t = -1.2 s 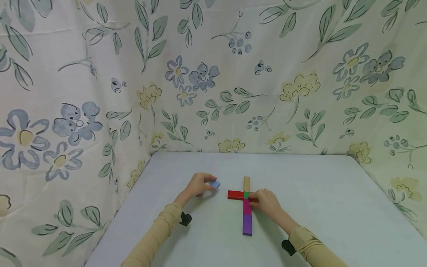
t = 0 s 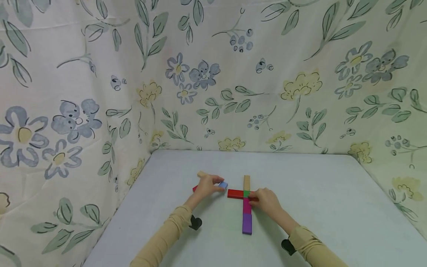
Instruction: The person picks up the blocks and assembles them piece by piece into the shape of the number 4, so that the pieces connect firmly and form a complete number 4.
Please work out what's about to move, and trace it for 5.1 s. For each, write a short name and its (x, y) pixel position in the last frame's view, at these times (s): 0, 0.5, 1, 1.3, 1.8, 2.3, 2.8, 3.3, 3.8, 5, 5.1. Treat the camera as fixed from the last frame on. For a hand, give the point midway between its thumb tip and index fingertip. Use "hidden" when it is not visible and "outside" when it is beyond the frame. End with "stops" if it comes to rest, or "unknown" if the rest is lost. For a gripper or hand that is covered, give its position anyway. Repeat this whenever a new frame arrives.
left hand: (224, 186) (224, 190) (225, 191) (225, 191) (224, 191) (225, 190) (224, 180) (210, 164) (204, 167) (204, 177) (204, 177)

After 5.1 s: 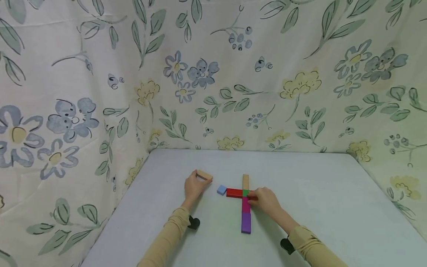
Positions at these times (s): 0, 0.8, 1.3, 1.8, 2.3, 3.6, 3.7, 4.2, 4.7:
long natural wood block: (205, 175) (204, 175) (204, 175) (205, 171) (207, 162) (222, 158) (223, 160) (227, 168) (228, 174)
left hand: (203, 176) (203, 177) (203, 177) (204, 173) (205, 162) (220, 158) (221, 160) (225, 168) (227, 173)

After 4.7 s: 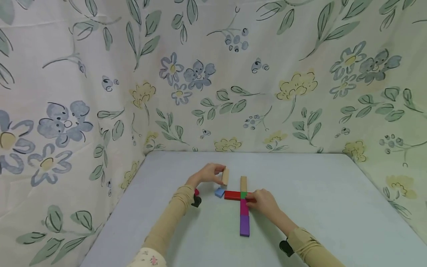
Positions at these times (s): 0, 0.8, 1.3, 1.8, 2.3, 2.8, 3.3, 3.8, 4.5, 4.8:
left hand: (224, 175) (225, 180) (225, 181) (225, 182) (225, 182) (224, 182) (225, 180) (217, 171) (198, 165) (195, 172)

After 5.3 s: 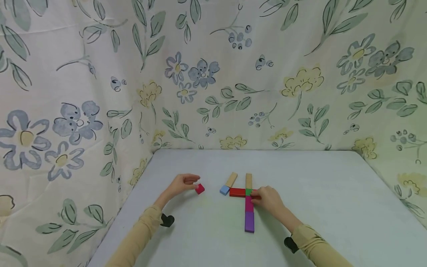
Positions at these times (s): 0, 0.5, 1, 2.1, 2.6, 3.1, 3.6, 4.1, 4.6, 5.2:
crimson square block: (199, 188) (199, 188) (199, 188) (201, 183) (207, 173) (211, 165) (215, 161) (223, 156) (230, 155) (235, 161)
left hand: (198, 183) (197, 188) (198, 189) (201, 184) (207, 174) (211, 166) (215, 161) (223, 156) (230, 155) (235, 161)

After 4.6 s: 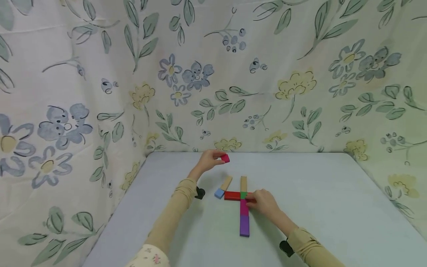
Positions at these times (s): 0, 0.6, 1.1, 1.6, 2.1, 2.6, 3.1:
crimson square block: (225, 158) (230, 165) (231, 169) (231, 173) stops
left hand: (225, 158) (230, 164) (230, 169) (230, 173) stops

